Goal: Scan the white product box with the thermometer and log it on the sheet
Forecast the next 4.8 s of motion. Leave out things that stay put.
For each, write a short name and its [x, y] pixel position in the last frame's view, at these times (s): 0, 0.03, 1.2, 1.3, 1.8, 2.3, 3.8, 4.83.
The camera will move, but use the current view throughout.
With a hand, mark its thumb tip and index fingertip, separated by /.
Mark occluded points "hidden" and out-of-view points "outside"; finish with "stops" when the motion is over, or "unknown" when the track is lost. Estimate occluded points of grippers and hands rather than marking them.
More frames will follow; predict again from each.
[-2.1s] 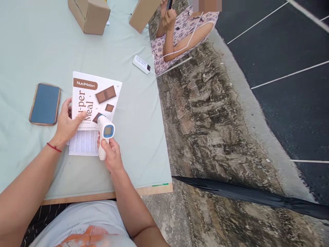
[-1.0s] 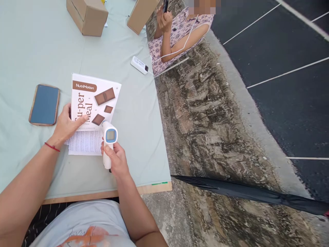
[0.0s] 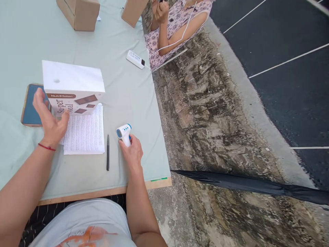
black pen: [108, 152] [108, 152] [122, 155] [123, 156] [122, 154] stops
left hand: [73, 110]/[47, 91] [73, 111]/[46, 93] [95, 149]/[98, 136] stops
right hand: [121, 141]/[127, 136] [121, 141]/[127, 136] [108, 147]/[105, 144] [107, 148]/[107, 147] [107, 149]/[106, 151] stops

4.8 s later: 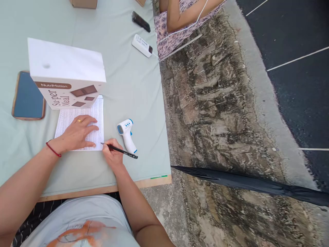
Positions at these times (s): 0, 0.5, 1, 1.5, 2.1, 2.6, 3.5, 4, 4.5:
white Super Meal product box: [68, 75] [68, 75] [68, 75] [78, 81] [90, 95] [89, 94] [90, 94] [79, 79] [71, 78]
white and blue infrared thermometer: [126, 135] [126, 135] [126, 135] [125, 131] [102, 132] [101, 131] [101, 132] [118, 136] [123, 131]
black pen: [120, 150] [121, 151] [102, 148] [102, 165] stops
left hand: [93, 144]/[97, 131] [94, 144]/[97, 131] [63, 109]/[41, 96] [78, 109]/[56, 80] [81, 108]/[75, 97] [82, 108]/[76, 98] [85, 114]/[75, 98] [77, 108]/[56, 86] [83, 119]/[79, 107]
right hand: [105, 145]/[105, 147] [107, 144]/[106, 146] [111, 142]/[103, 132] [120, 138]/[128, 130] [99, 140]/[98, 137] [98, 137]/[95, 133] [98, 137]/[95, 133] [112, 142]/[111, 139] [118, 138]/[123, 131]

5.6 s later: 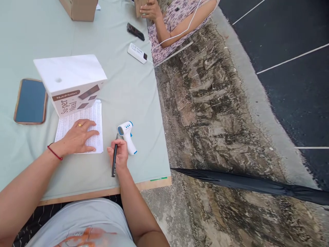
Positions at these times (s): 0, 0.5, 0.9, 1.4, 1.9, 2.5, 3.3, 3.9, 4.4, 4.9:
black pen: [115, 156] [122, 157] [118, 155] [117, 156] [117, 156] [117, 157] [118, 157] [119, 157] [101, 149] [99, 160]
left hand: [94, 148]/[97, 135] [93, 148]/[97, 135] [94, 149]/[97, 136] [94, 149]/[97, 136] [94, 149]/[97, 136] [93, 149]/[97, 135] [93, 148]/[97, 135] [93, 148]/[97, 135] [71, 116]/[56, 109] [73, 111]/[56, 90]
right hand: [110, 147]/[111, 142] [104, 148]/[105, 148] [102, 149]/[104, 153] [102, 149]/[103, 153] [103, 149]/[104, 153] [104, 149]/[105, 153] [104, 149]/[106, 153] [105, 148]/[106, 151] [113, 145]/[105, 134] [122, 138]/[129, 132]

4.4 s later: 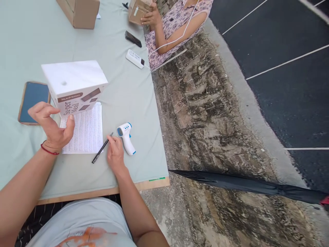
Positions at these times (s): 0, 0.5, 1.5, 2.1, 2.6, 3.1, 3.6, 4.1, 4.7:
white Super Meal product box: [75, 87] [77, 87] [90, 99] [91, 99] [84, 92] [80, 90] [75, 87] stops
white and blue infrared thermometer: [126, 138] [125, 133] [101, 132] [100, 132] [110, 137] [124, 132] [128, 136] stops
black pen: [102, 148] [100, 159] [100, 159] [100, 159] [100, 159] [100, 159] [105, 150] [128, 145] [121, 152]
left hand: [74, 117]/[60, 110] [76, 112]/[60, 92] [81, 113]/[74, 100] [84, 117]/[73, 100] [80, 115]/[66, 96] unknown
right hand: [113, 145]/[106, 135] [122, 139]/[128, 134] [98, 136]/[95, 137] [98, 137]/[95, 136] [103, 145]/[104, 139] [121, 138]/[128, 133] [111, 144]/[103, 141] [114, 149]/[114, 149] [103, 150]/[104, 150]

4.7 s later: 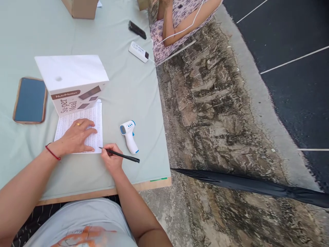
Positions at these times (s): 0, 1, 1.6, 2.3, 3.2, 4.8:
white Super Meal product box: [73, 84] [73, 84] [73, 84] [73, 84] [73, 84] [88, 100]
black pen: [120, 154] [118, 154] [118, 155] [118, 154] [119, 154] [99, 161]
left hand: [92, 148]/[95, 134] [92, 148]/[95, 135] [92, 148]/[95, 134] [92, 148]/[95, 134] [92, 148]/[95, 134] [77, 114]/[68, 96]
right hand: [103, 149]/[103, 150] [102, 150]/[102, 152] [103, 150]/[103, 152] [103, 150]/[103, 152] [104, 149]/[104, 151] [124, 137]/[126, 133]

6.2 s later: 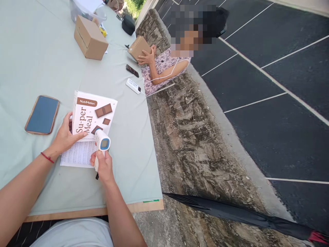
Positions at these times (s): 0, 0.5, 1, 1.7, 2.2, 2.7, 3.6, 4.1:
white Super Meal product box: [93, 117] [93, 117] [95, 117] [94, 118] [91, 112] [89, 107] stops
left hand: [89, 134]/[78, 114] [89, 134]/[77, 113] [89, 136]/[78, 114] [89, 136]/[77, 113] [90, 131]/[79, 108] [91, 129]/[82, 107] [89, 130]/[81, 113] [87, 129]/[79, 117]
right hand: [98, 150]/[93, 157] [97, 150]/[93, 156] [95, 151]/[94, 155] [89, 154]/[91, 151] [89, 148]/[91, 147] stops

